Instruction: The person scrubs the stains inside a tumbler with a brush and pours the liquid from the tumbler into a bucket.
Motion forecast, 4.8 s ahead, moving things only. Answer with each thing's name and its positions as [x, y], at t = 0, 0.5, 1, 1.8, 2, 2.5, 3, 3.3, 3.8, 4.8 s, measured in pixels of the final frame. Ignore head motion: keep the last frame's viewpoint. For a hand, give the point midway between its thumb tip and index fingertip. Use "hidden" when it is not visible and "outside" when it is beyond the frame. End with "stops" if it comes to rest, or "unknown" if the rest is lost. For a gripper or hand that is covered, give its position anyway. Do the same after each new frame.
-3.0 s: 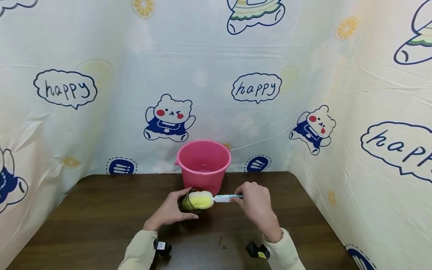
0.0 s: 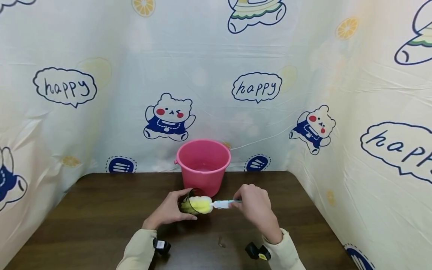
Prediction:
dark translucent tumbler: [190, 202] [191, 203] [191, 202] [191, 202] [190, 199] [187, 197] [186, 195] [186, 195] [189, 196] [192, 193]
yellow sponge brush with blue handle: [215, 205] [215, 205] [216, 202] [215, 205] [218, 197] [218, 197] [221, 199] [226, 200] [227, 190] [256, 193]
left hand: [190, 203] [191, 204] [191, 204] [190, 202] [190, 201] [187, 197] stops
right hand: [224, 205] [224, 204] [225, 202] [226, 205] [227, 199] [229, 200] [232, 204] [238, 204] [239, 194] [266, 196]

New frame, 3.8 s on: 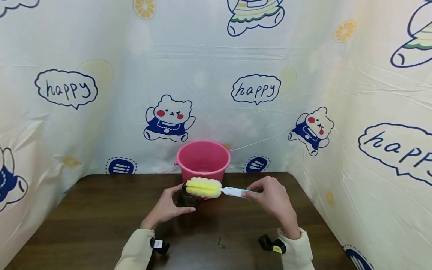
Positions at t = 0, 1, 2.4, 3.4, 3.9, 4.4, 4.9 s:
dark translucent tumbler: [188, 197] [192, 194] [188, 182] [184, 146] [185, 146] [188, 147] [191, 149]
yellow sponge brush with blue handle: [226, 191] [256, 194] [248, 207] stops
left hand: [186, 195] [188, 196] [185, 183] [181, 146] [180, 146] [184, 147] [186, 146]
right hand: [238, 195] [266, 197] [214, 171] [206, 176] stops

